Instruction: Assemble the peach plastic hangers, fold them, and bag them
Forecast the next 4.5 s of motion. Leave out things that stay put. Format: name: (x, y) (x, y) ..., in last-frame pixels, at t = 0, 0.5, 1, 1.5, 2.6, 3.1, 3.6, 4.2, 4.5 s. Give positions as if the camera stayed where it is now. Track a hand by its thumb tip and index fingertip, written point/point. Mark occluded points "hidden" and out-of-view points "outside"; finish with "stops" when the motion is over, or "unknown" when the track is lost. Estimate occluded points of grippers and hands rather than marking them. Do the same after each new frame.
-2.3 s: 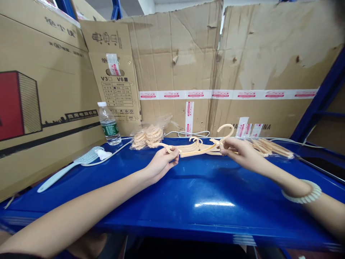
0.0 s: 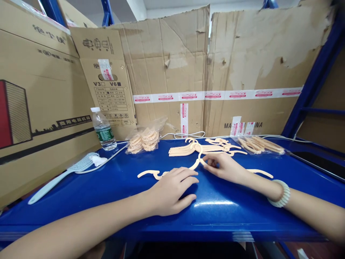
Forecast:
peach hanger end piece: (151, 173) (154, 170) (153, 167) (153, 163) (147, 174) (153, 173) stops
peach hanger end piece: hidden hidden hidden hidden hidden (218, 139) (218, 139) (221, 137) (224, 134)
left hand: (195, 197)/(202, 187) (195, 197)/(200, 185) (195, 194)/(197, 180) (190, 184)/(192, 169) (187, 183)/(185, 168) (192, 193)/(201, 188) (193, 195)/(202, 191) stops
right hand: (205, 165)/(203, 165) (206, 168)/(206, 167) (201, 163)/(200, 153) (220, 162)/(215, 157) (241, 172)/(243, 168) (228, 139)/(226, 141) (223, 141)/(219, 139) (227, 139)/(224, 138) (229, 135)/(227, 132)

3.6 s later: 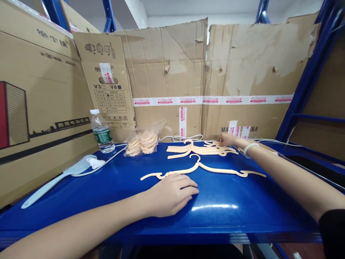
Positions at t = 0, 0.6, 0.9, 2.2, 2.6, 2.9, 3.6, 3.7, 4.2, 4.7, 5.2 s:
peach plastic hanger: (191, 150) (191, 150) (191, 150) (192, 151) (200, 147) (208, 147) (209, 154) (207, 154) (208, 151) (208, 151) (204, 157)
peach hanger end piece: (216, 142) (219, 141) (222, 137) (152, 150) (151, 151) (154, 148) (160, 152) (159, 152) (152, 147) (158, 150) (157, 153)
left hand: (192, 197)/(200, 193) (192, 198)/(199, 195) (192, 197)/(200, 195) (174, 150)/(169, 154) (169, 153)/(165, 153) (169, 154)/(166, 155) (171, 160)/(167, 161) (170, 161)/(165, 161) (166, 155)/(164, 156) (169, 157)/(167, 158) (168, 161)/(164, 161)
right hand: (220, 144)/(217, 142) (225, 142)/(222, 141) (226, 139)/(224, 136) (205, 154)/(205, 155) (212, 153)/(210, 152) (216, 154)/(215, 154) (216, 157)/(212, 156) (216, 158)/(211, 156) (217, 158)/(212, 157) (217, 157)/(214, 157) (216, 160)/(210, 160)

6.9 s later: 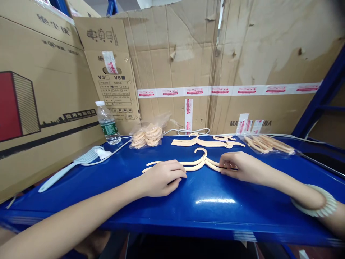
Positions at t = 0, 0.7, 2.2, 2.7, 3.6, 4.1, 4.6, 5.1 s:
peach hanger end piece: (154, 163) (164, 163) (159, 156) stops
left hand: (180, 179)/(188, 181) (172, 168)/(176, 164) (185, 190)/(187, 189) (184, 187)/(186, 188) (183, 187)/(185, 188) (183, 187)/(186, 188) (184, 186)/(186, 187) (195, 178)/(190, 182)
right hand: (222, 170)/(223, 170) (240, 168)/(241, 166) (241, 145)/(239, 146) (247, 147)/(238, 149) (248, 148)/(243, 152) (248, 149)/(246, 153) (249, 140)/(241, 145) (240, 132)/(234, 134)

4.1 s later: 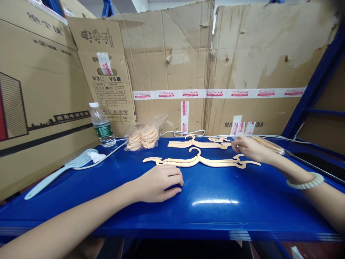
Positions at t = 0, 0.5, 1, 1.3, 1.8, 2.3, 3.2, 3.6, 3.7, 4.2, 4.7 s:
peach plastic hanger: (193, 143) (193, 143) (193, 143) (193, 143) (193, 143) (193, 143) (194, 143) (195, 134) (201, 134) (207, 142) (208, 144)
peach hanger end piece: (218, 139) (218, 139) (218, 139) (218, 139) (223, 138) (192, 151) (163, 146) (156, 137) (152, 139) (159, 146) (159, 147)
left hand: (179, 189)/(182, 189) (180, 188)/(182, 189) (191, 180)/(186, 184) (190, 181)/(184, 184) (190, 181)/(185, 185) (196, 169)/(191, 159) (180, 150)/(173, 155) (172, 148)/(170, 148) (169, 148)/(167, 148) (171, 153)/(167, 152) (169, 153)/(166, 154)
right hand: (242, 150)/(240, 153) (243, 141)/(235, 146) (234, 134)/(228, 136) (228, 137)/(228, 140) (229, 137)/(230, 140) (199, 148)/(202, 152) (209, 148)/(209, 150) (213, 141)/(216, 141) (216, 144)/(219, 143) (221, 151)/(218, 150) (222, 151)/(218, 150)

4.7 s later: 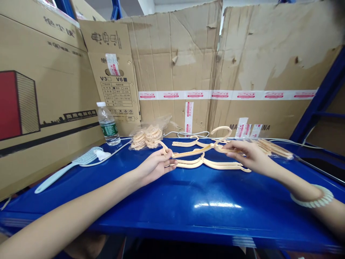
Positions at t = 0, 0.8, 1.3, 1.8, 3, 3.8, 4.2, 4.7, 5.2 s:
peach plastic hanger: (213, 146) (205, 145) (208, 148) (208, 155) (204, 158) stops
peach hanger end piece: (164, 147) (157, 148) (159, 147) (157, 147) (158, 159) stops
left hand: (174, 154)/(170, 154) (170, 154)/(166, 154) (170, 154)/(167, 155) (169, 157)/(164, 155) (182, 181)/(178, 180) (173, 171)/(174, 170) (173, 170)/(173, 169) (175, 172)/(175, 173) (184, 187)/(187, 190)
right hand: (227, 154)/(224, 152) (223, 160)/(218, 159) (226, 157)/(220, 155) (225, 160)/(218, 158) (222, 175)/(224, 171) (226, 169)/(219, 162) (225, 167)/(219, 161) (233, 140)/(238, 146) (239, 134)/(246, 144)

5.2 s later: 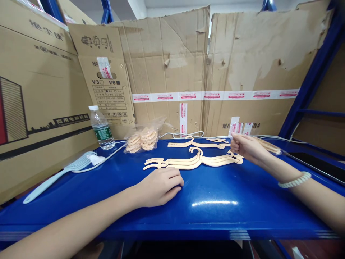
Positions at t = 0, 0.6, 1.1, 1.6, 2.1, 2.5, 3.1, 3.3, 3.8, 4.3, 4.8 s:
peach plastic hanger: (191, 142) (191, 142) (191, 142) (191, 142) (191, 142) (191, 142) (191, 142) (191, 142) (192, 143) (201, 144) (204, 143)
peach hanger end piece: hidden (218, 138) (218, 138) (218, 138) (219, 138) (219, 138) (172, 161) (166, 157) (157, 152) (148, 147) (157, 146)
left hand: (179, 187)/(182, 190) (179, 187)/(182, 190) (179, 187)/(182, 189) (179, 187)/(183, 189) (178, 187)/(182, 190) (180, 182)/(186, 182) (183, 164)/(180, 168) (178, 160)/(174, 165) (173, 154)/(167, 159) (166, 152)/(163, 151) (168, 154)/(165, 154)
right hand: (229, 133)/(237, 142) (229, 138)/(231, 142) (227, 142)/(230, 140) (230, 139)/(228, 140) (224, 142)/(228, 143) (226, 137)/(227, 139) (184, 167)/(187, 172) (193, 150)/(193, 154) (207, 146)/(208, 147) (219, 148)/(219, 146) (219, 149)/(219, 148)

